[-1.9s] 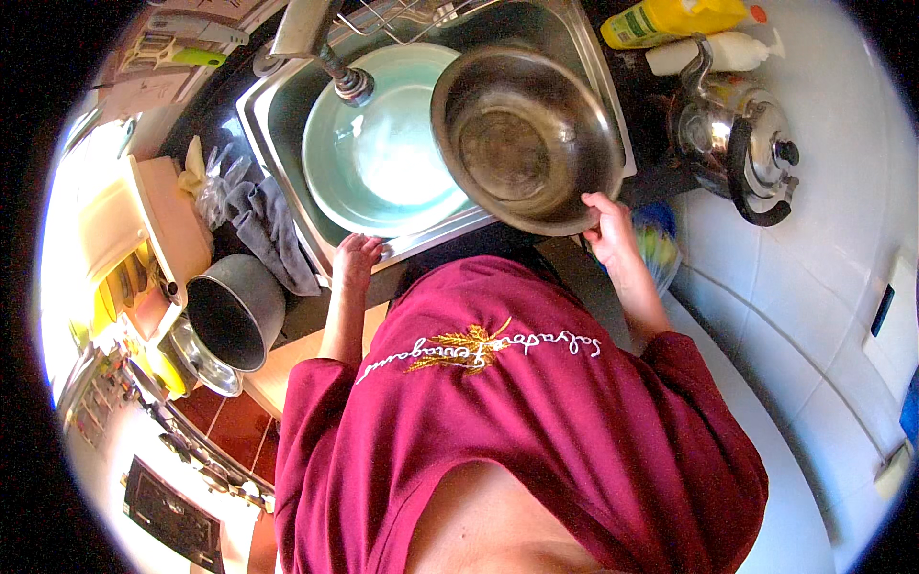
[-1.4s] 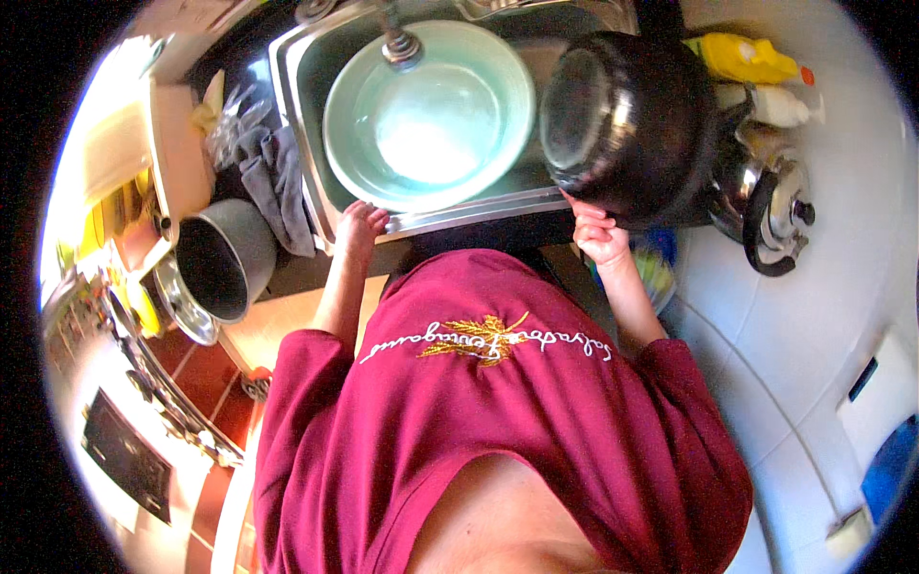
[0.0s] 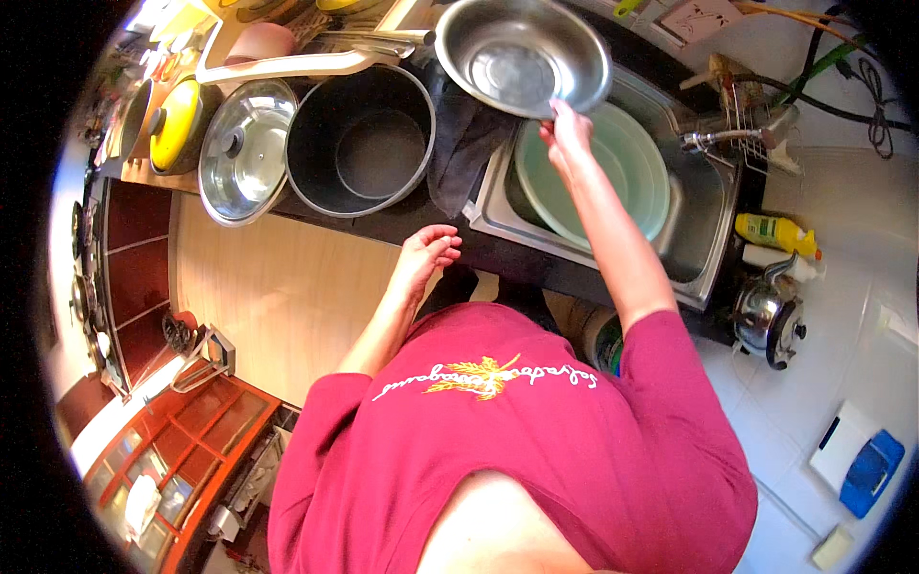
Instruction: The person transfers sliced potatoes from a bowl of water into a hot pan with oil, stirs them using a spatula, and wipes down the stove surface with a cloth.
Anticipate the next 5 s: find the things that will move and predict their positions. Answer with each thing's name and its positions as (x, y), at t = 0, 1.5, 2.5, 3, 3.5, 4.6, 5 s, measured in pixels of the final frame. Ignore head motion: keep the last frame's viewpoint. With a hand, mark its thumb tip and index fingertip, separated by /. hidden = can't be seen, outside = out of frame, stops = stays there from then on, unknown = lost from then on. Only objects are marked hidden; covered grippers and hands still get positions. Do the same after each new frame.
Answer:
stainless steel bowl: (521, 55) (501, 39) stops
left hand: (448, 237)/(454, 230) (596, 149)/(600, 160) (586, 187)/(588, 161) (577, 207)/(587, 190) (568, 196)/(576, 179) (574, 170)/(572, 172) (588, 170)/(580, 168)
right hand: (554, 99)/(551, 109) (584, 159)/(581, 162) (617, 166)/(619, 161) (571, 171)/(564, 174) (606, 161)/(592, 163) (591, 162)/(586, 152) (655, 196)/(649, 191)

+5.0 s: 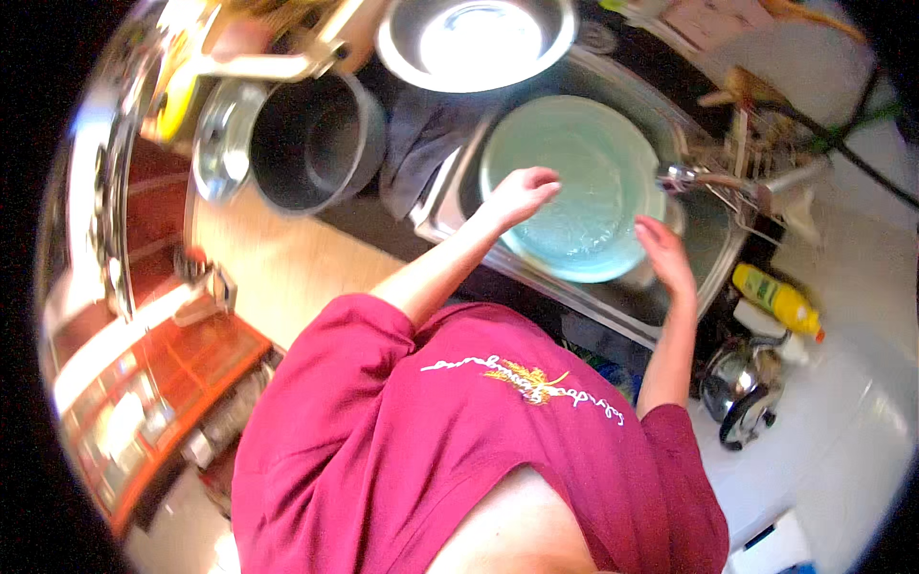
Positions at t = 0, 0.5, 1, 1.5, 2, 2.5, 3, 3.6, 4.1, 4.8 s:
grey cloth: (421, 148) (411, 150) (447, 153) (385, 170) (395, 192) (419, 217) (588, 197) (435, 247) (387, 183) (662, 385)
left hand: (555, 188)/(552, 181) (434, 185)/(436, 177) (432, 177)/(438, 169) (458, 178)/(487, 180) (414, 147)/(447, 144) (565, 118)/(596, 80) (509, 141)/(557, 157) (461, 213)/(471, 201) (390, 153)/(429, 130) (446, 260)/(461, 237)
right hand: (635, 227)/(634, 218) (483, 152)/(503, 134) (475, 139)/(484, 126) (401, 186)/(410, 160) (521, 157)/(453, 123) (429, 244)/(448, 193) (606, 172)/(578, 149) (457, 186)/(469, 162) (454, 195)/(398, 169) (673, 366)/(684, 353)

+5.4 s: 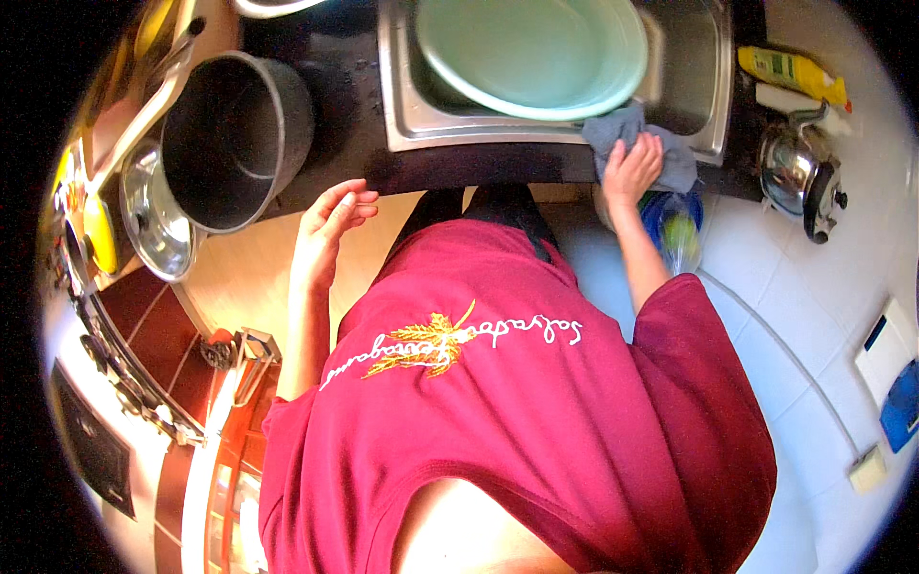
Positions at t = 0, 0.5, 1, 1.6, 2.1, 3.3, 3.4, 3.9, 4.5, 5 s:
grey cloth: (639, 148) (487, 128) (383, 40) (377, 38) (396, 139) (572, 151) (495, 148) hidden hidden hidden
left hand: (349, 196)/(361, 184) (313, 236)/(326, 224) (301, 260)/(312, 248) (292, 269)/(302, 256) (295, 241)/(307, 232) (322, 227)/(335, 219) (315, 232)/(328, 224) (273, 327)/(277, 318) (284, 325)/(288, 321) (280, 352)/(283, 349)
right hand: (620, 141)/(643, 134) (452, 150)/(464, 127) (347, 56)/(352, 16) (344, 45)/(347, 13) (365, 180)/(352, 140) (540, 165)/(558, 131) (465, 177)/(460, 140) (366, 44)/(367, 17) (462, 65)/(476, 57) (231, 182)/(240, 173)

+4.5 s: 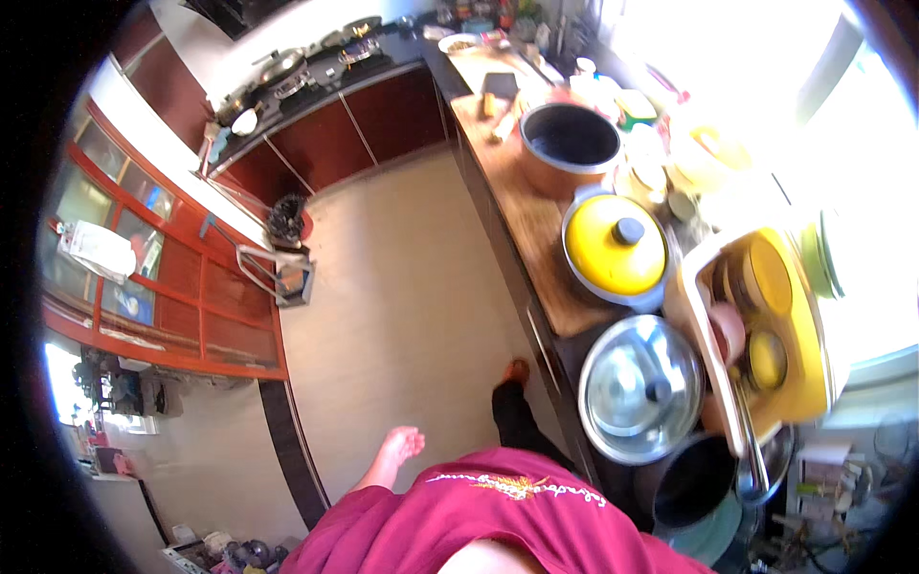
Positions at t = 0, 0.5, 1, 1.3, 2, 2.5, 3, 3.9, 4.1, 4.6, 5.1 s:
metal spatula with wooden handle: hidden (353, 37) (353, 37) (353, 37) (350, 25) (354, 2) (356, 25) (358, 9) (353, 22) (354, 13) (360, 15)
black wok with potato strips: (362, 27) (362, 27) (362, 27) (362, 27) (362, 27) (352, 35) stops
left hand: (411, 431)/(414, 433) (350, 399)/(355, 402) (315, 237)/(318, 240) (317, 233)/(320, 237) (331, 60)/(344, 64) (346, 49)/(352, 52) stops
right hand: (674, 524)/(676, 525) (556, 358)/(560, 363) (476, 248)/(484, 252) (407, 88)/(410, 92) (360, 17)/(366, 22) outside (375, 16)/(376, 15) outside (366, 15)/(371, 12) (368, 6)/(370, 9) outside

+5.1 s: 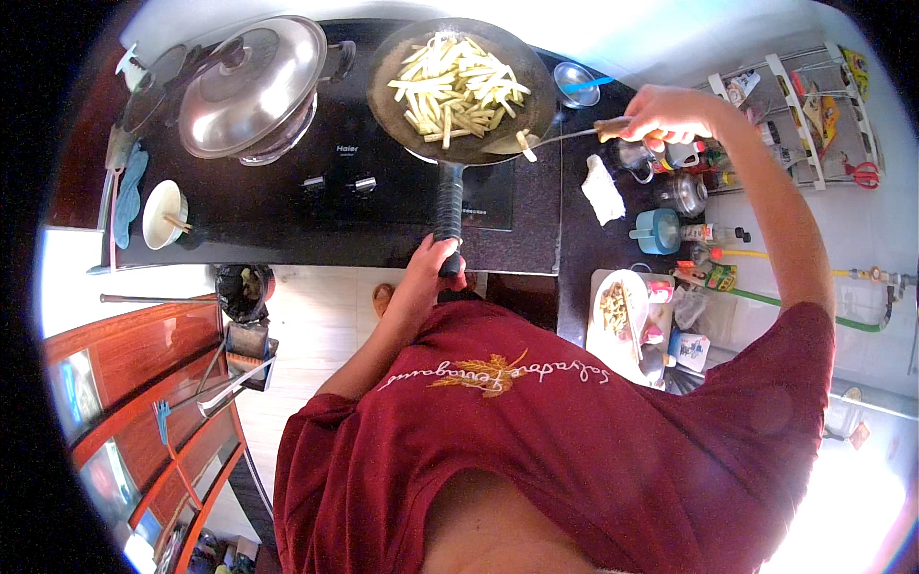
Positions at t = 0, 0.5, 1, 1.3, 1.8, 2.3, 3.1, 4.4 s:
metal spatula with wooden handle: (553, 138) (507, 88) (556, 75) (559, 58) (511, 76) (567, 77) (530, 98) (469, 121)
right hand: (628, 134)/(640, 140) (551, 120)/(561, 114) (643, 108)/(626, 81) (634, 64)/(623, 49) (562, 87)/(593, 96) (618, 70)/(655, 67) (584, 129)/(613, 133) (498, 156)/(504, 177)

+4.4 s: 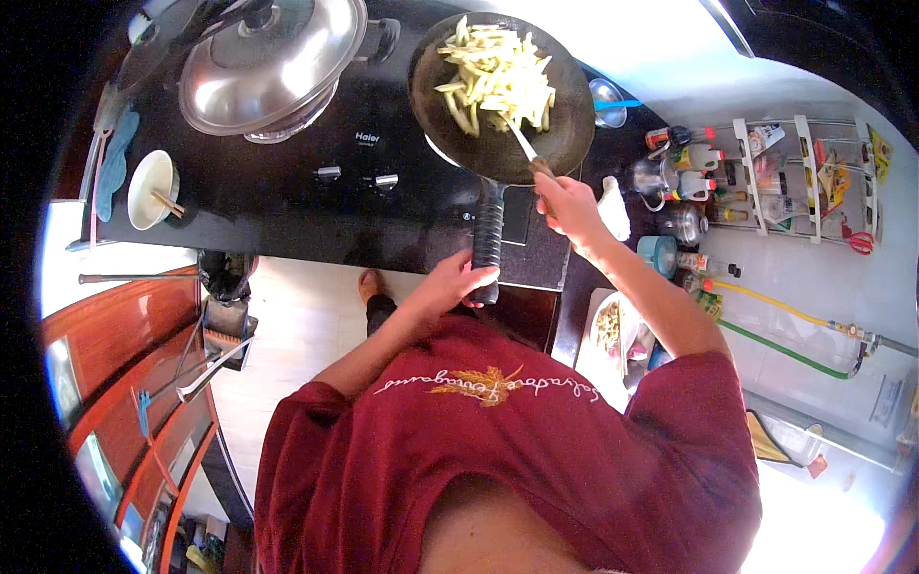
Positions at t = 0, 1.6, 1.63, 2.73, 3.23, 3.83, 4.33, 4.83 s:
metal spatula with wooden handle: (523, 142) (530, 54) (530, 59) (622, 108) (597, 145) (552, 136) (514, 39) (550, 55)
left hand: (494, 268)/(490, 268) (392, 178)/(378, 183) (392, 178)/(378, 182) (384, 177)/(380, 178) (427, 233)/(421, 222) (483, 270)/(480, 260) (483, 269)/(484, 268) (484, 268)/(481, 270)
right hand: (539, 178)/(539, 199) (606, 84)/(580, 60) (604, 86)/(578, 64) (707, 122)/(700, 100) (667, 159)/(662, 138) (611, 159)/(615, 143) (614, 31)/(604, 10) (638, 36)/(607, 29)

